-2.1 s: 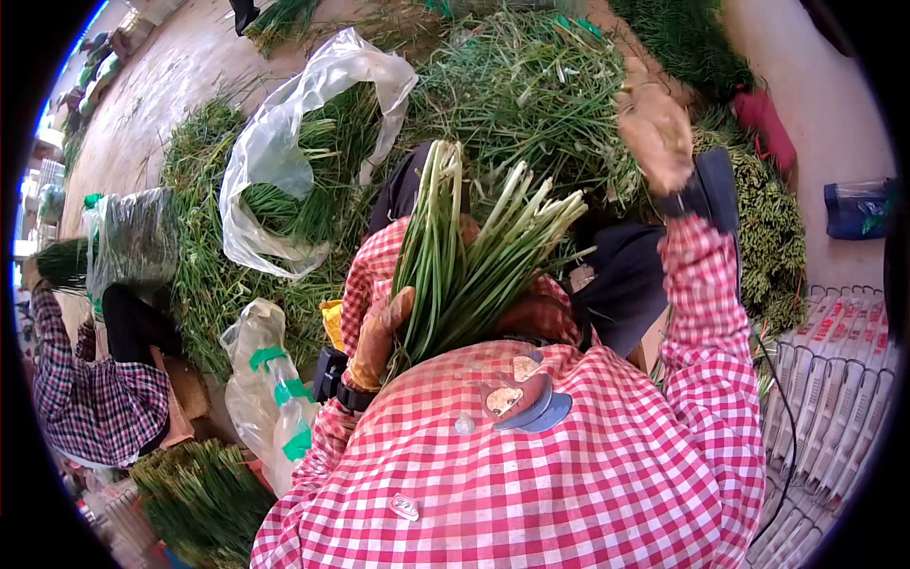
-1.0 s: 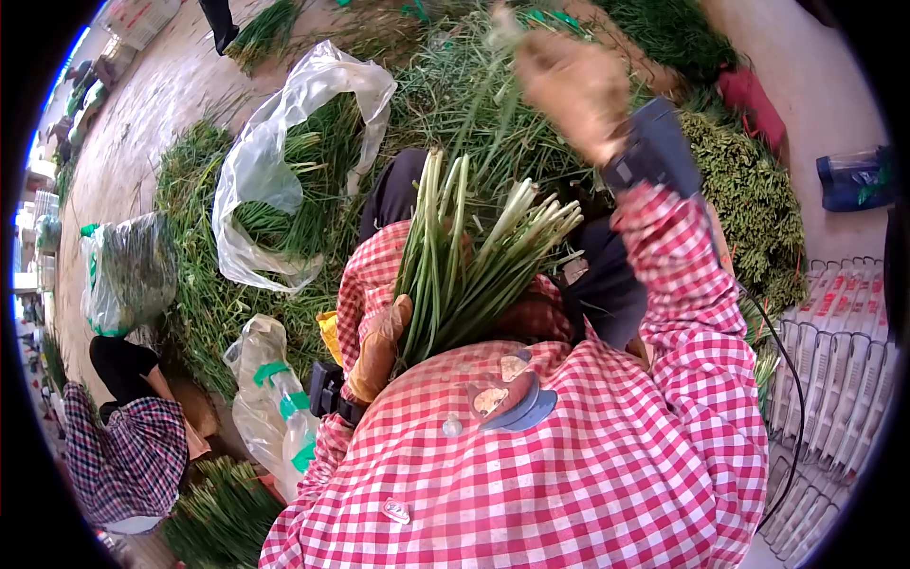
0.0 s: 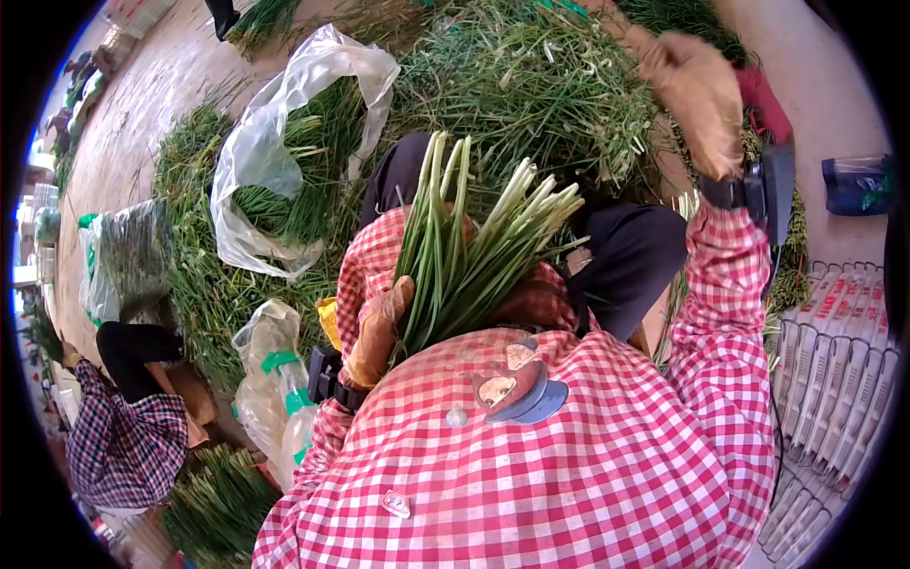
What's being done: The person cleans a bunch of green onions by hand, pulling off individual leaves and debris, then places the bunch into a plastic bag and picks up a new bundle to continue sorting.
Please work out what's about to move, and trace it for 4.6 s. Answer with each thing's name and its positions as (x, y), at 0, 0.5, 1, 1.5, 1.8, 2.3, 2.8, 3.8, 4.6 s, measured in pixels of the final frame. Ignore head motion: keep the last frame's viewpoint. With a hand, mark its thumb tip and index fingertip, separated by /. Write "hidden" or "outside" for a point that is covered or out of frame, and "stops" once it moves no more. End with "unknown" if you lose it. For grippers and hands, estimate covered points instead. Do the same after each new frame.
bunch of green onions: (462, 256) (458, 258) (458, 253) (438, 263) (446, 264) (449, 261) (449, 250) (454, 263) (466, 254)
left hand: (405, 282)/(430, 276) (448, 321)/(444, 301) (420, 303)/(427, 285) (394, 295)/(398, 279) (393, 299)/(397, 283) (390, 310)/(393, 296) (407, 306)/(404, 274) (407, 302)/(424, 285) (403, 302)/(411, 285)
right hand: (616, 44)/(617, 50) (469, 233)/(464, 226) (629, 8)/(634, 12) (510, 210)/(517, 182) (505, 210)/(513, 204) (642, 83)/(628, 66) (506, 225)/(507, 225) (598, 195)/(507, 186) (730, 123)/(693, 125)

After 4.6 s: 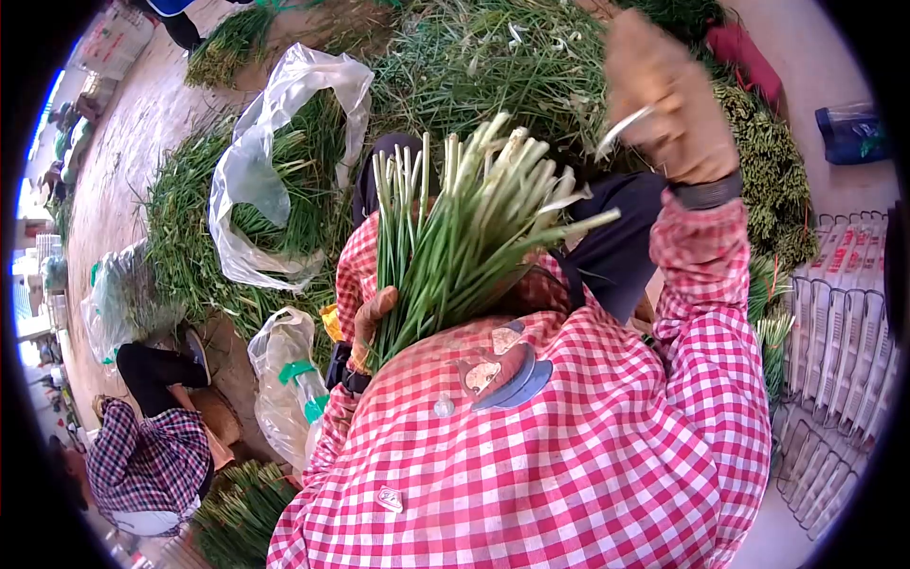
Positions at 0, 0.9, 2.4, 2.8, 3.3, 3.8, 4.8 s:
bunch of green onions: (452, 242) (431, 243) (422, 242) (420, 237) (426, 241) (429, 243) (443, 238)
left hand: (394, 297)/(403, 279) (376, 309)/(383, 291) (363, 318)/(366, 302) (356, 311)/(364, 297) (376, 302)/(384, 283) (377, 304)/(381, 282) (406, 317)/(412, 293)
right hand: (684, 58)/(645, 69) (587, 50)/(579, 52) (594, 52)/(587, 32) (504, 225)/(508, 213) (529, 175)/(534, 171) (509, 161)/(520, 147) (559, 125)/(557, 127)

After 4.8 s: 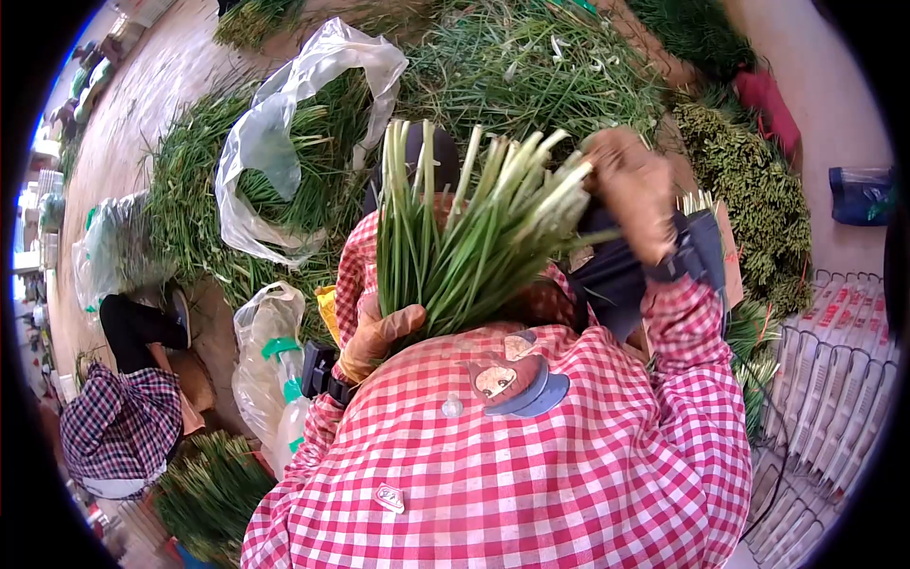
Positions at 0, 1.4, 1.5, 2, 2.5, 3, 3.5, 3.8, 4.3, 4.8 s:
bunch of green onions: (462, 239) (512, 226) (519, 224) (478, 201) (470, 220) (465, 224) (468, 237) (479, 245) (476, 279) (461, 273)
left hand: (414, 312)/(422, 289) (443, 297)/(461, 251) (446, 311)/(462, 268) (451, 303)/(455, 260) (450, 296)/(452, 271) (416, 274)/(432, 262) (418, 289)/(425, 259) (434, 306)/(436, 272) (427, 322)/(427, 296) (395, 309)/(413, 299)
right hand: (596, 147)/(594, 148) (569, 91)/(491, 92) (593, 56)/(531, 58) (597, 104)/(595, 101) (484, 179)/(485, 199) (523, 175)/(504, 160) (515, 198)/(518, 220) (549, 174)/(551, 153) (489, 166)/(503, 156) (539, 207)/(532, 189)

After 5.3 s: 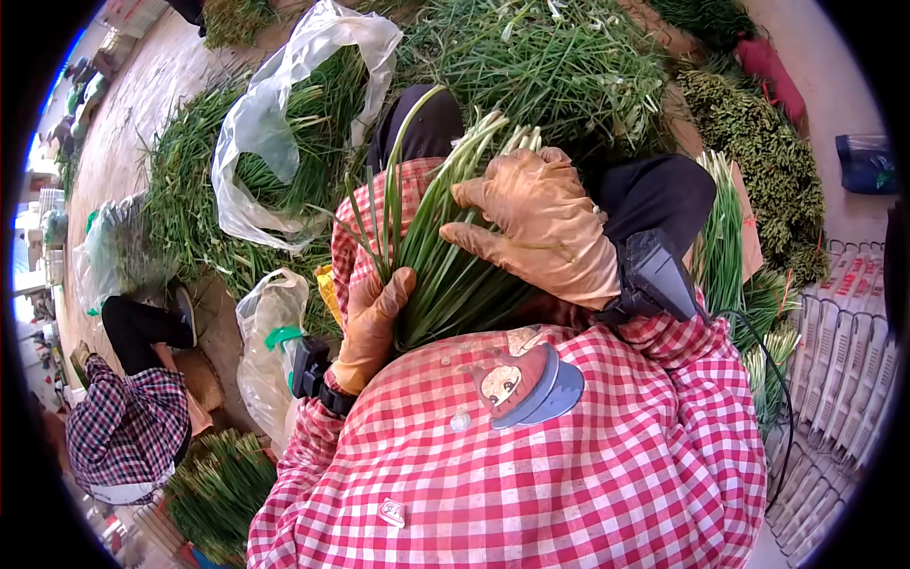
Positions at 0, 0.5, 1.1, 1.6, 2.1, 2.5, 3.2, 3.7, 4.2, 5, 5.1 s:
bunch of green onions: (455, 249) (465, 224) (485, 232) (464, 212) (469, 224) (484, 219) (504, 198) (493, 184) (479, 188) (465, 193) (465, 192)
left hand: (402, 275)/(414, 250) (394, 266)/(414, 251) (435, 290)/(434, 253) (456, 272)/(439, 218) (397, 251)/(423, 244) (421, 269)/(428, 243) (406, 228)/(454, 210) (459, 272)/(467, 236) (445, 258)/(456, 237) (386, 228)/(432, 213) (383, 230)/(427, 213)
right hand: (453, 231)/(456, 180) (467, 289)/(477, 280) (772, 119)/(757, 100) (442, 242)/(448, 221) (714, 206)/(691, 195) (554, 196)/(527, 190) (570, 141)/(534, 132) (693, 21)/(657, 2) (523, 168)/(521, 137) (704, 297)/(700, 285) (715, 172)/(699, 160)

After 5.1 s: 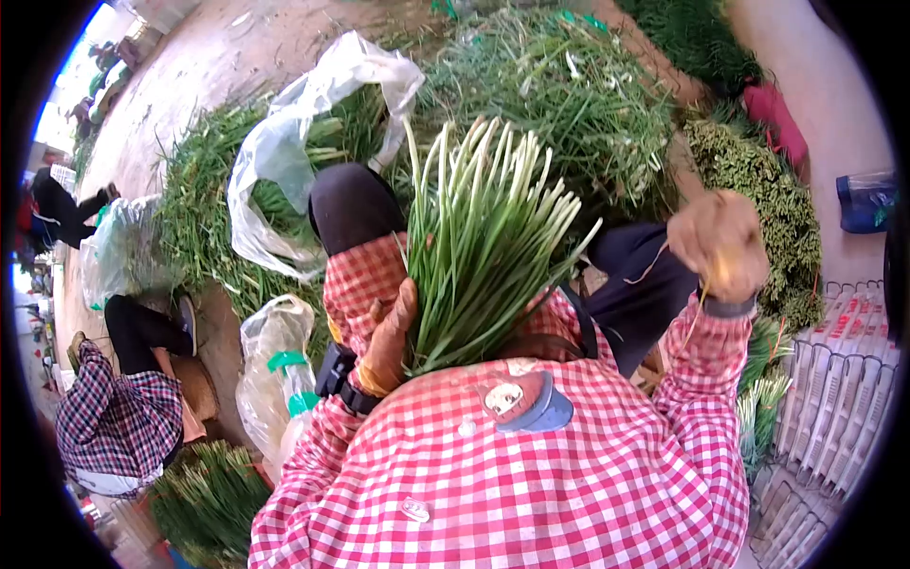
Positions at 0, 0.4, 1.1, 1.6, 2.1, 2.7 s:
bunch of green onions: (481, 253) (489, 254) (488, 250) (498, 266) (470, 258) (452, 255)
left hand: (404, 284)/(444, 269) (424, 302)/(453, 285) (433, 294)/(474, 286) (450, 334)/(472, 309) (408, 308)/(427, 299) (396, 304)/(412, 292)
right hand: (705, 259)/(691, 250) (557, 140)/(543, 102) (572, 150)/(567, 151) (515, 172)/(517, 148) (627, 163)/(625, 165) (612, 235)/(609, 250)

